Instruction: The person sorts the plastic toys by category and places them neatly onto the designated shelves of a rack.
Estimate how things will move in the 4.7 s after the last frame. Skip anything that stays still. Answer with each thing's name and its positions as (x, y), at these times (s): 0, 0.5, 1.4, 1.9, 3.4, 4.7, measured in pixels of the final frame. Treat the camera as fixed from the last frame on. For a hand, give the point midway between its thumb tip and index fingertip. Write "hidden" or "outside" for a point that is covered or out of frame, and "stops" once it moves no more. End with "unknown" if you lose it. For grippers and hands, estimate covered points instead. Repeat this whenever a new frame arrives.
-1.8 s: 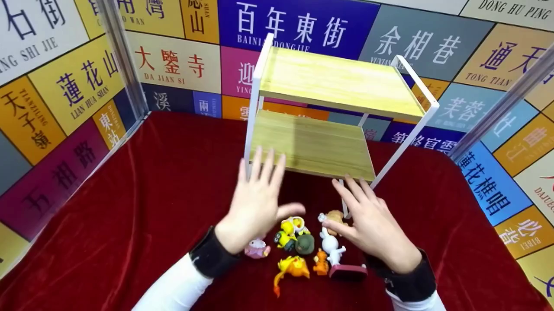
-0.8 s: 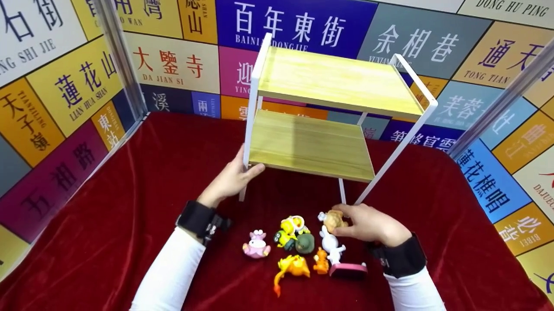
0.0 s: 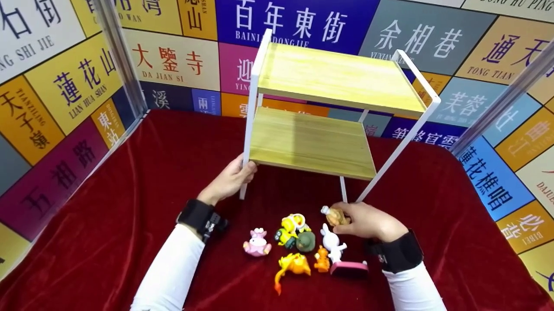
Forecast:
yellow dog figurine with chef hat: (336, 216) (336, 217) (336, 222) (335, 220) (334, 211) (335, 204)
left hand: (262, 159) (261, 165) (259, 168) stops
right hand: (338, 216) (338, 216) (340, 219) (340, 216) (333, 212) (333, 203)

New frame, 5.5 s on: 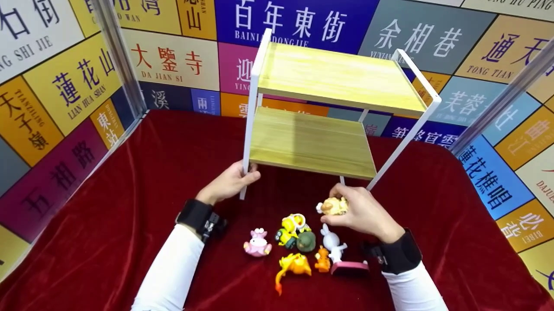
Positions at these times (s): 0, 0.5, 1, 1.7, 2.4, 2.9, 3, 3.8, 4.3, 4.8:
yellow dog figurine with chef hat: (333, 206) (332, 204) (334, 198) (332, 196) (338, 192) (332, 196) (330, 194) (296, 151) (280, 142) (274, 140)
right hand: (331, 207) (330, 205) (331, 195) (335, 183) (335, 190) (333, 195) (332, 193) (300, 149) (285, 140) (280, 138)

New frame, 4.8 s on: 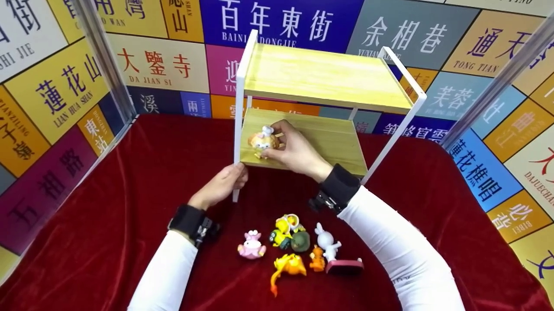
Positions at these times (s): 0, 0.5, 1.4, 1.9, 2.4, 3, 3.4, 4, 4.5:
right hand: (270, 140) (269, 138) (270, 136) (273, 139) (275, 139) (311, 168) (320, 200) (314, 225) (320, 232)

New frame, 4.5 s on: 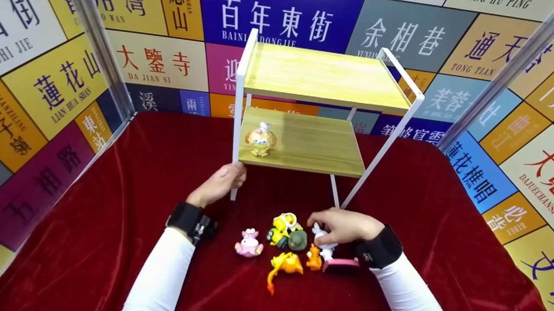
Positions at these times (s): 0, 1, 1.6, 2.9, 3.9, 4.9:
white rabbit figurine on pink base: (326, 249) (326, 246) (325, 242) (324, 234) (323, 228) (322, 225)
right hand: (317, 231) (319, 229) (319, 228) (324, 214) (325, 217) (319, 211)

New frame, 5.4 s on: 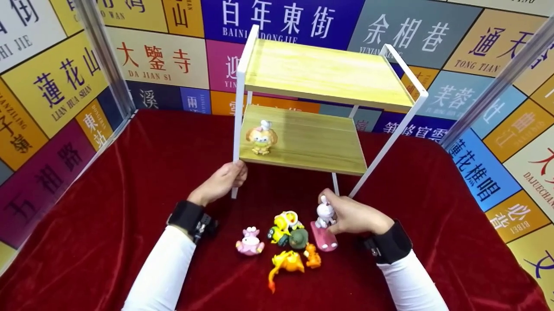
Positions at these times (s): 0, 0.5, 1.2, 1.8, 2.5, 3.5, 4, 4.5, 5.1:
white rabbit figurine on pink base: (324, 223) (323, 222) (323, 216) (324, 190) (316, 141) (300, 134) stops
right hand: (330, 214) (327, 209) (328, 203) (333, 173) (327, 122) (307, 115) (305, 113) (306, 112) (339, 127)

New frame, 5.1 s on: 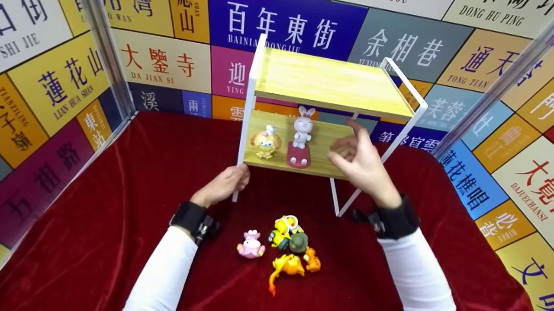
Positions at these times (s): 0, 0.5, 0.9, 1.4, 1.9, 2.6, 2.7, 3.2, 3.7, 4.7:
dark green figurine: (298, 243) (298, 243) (298, 243) (297, 244) (298, 243) (304, 233) (306, 231) (310, 223) (319, 214) (320, 197)
right hand: (341, 135) (306, 214) (303, 234) (304, 244) (303, 241) (310, 231) (311, 230) (307, 225) (312, 213) (319, 194)

